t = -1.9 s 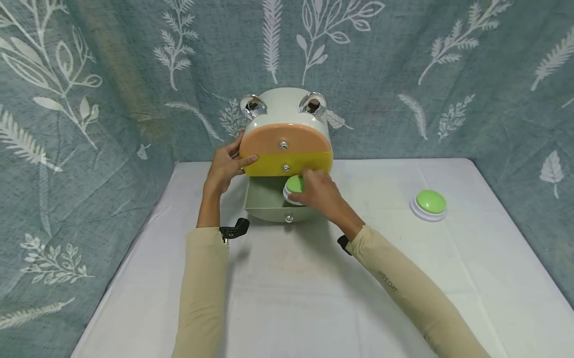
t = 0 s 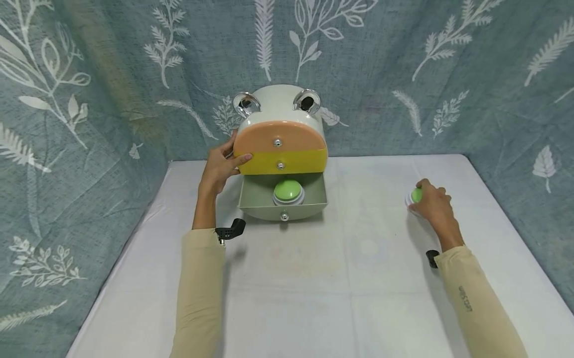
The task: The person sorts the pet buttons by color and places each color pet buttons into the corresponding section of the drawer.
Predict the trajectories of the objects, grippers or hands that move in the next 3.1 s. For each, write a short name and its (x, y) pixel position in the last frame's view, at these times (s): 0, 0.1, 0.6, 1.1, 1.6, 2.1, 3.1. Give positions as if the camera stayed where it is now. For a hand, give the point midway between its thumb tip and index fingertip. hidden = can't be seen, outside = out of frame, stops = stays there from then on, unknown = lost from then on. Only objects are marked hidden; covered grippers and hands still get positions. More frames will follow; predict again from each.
green pet button with white base: (417, 198) (417, 197) (399, 186) (325, 183) (303, 188) (298, 196) (297, 196)
right hand: (400, 197) (400, 196) (380, 186) (311, 184) (290, 190) (291, 197) (275, 219)

